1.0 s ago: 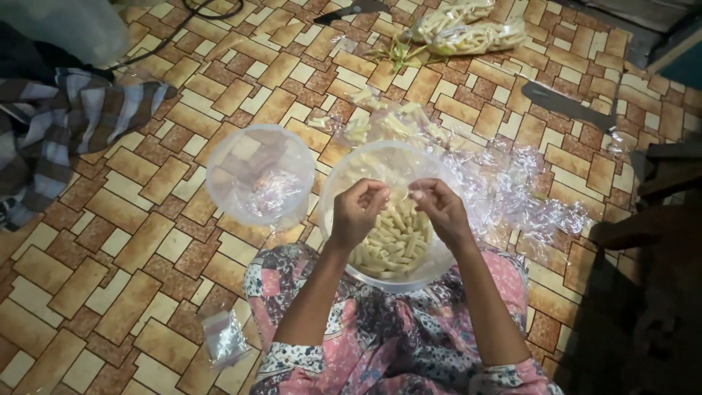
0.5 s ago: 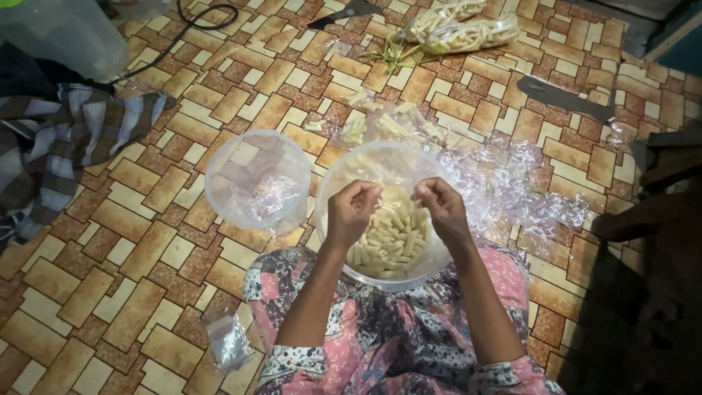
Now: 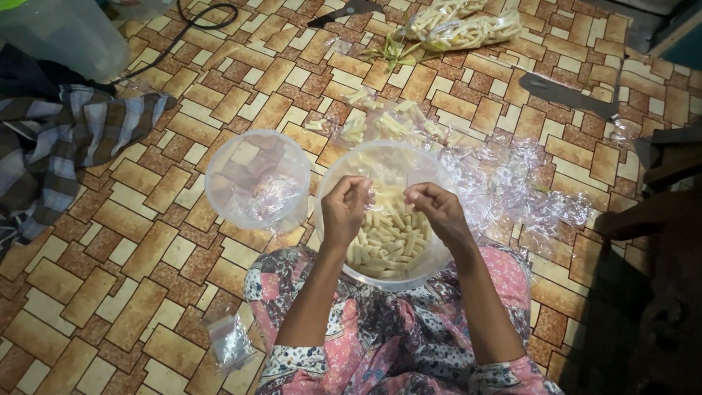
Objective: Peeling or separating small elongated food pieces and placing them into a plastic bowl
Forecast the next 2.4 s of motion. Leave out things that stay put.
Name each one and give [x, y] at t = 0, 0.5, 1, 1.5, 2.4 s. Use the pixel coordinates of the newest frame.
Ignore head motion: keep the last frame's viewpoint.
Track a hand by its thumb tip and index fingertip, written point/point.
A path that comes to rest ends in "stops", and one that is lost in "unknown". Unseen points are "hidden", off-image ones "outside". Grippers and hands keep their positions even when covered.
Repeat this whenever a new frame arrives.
left hand: [365, 183]/[369, 183] [382, 192]/[379, 190] [398, 210]/[395, 200] [391, 202]/[391, 200] [376, 186]/[370, 173]
right hand: [409, 194]/[405, 192] [403, 203]/[404, 197] [394, 220]/[395, 213] [397, 214]/[399, 209] [409, 202]/[399, 197]

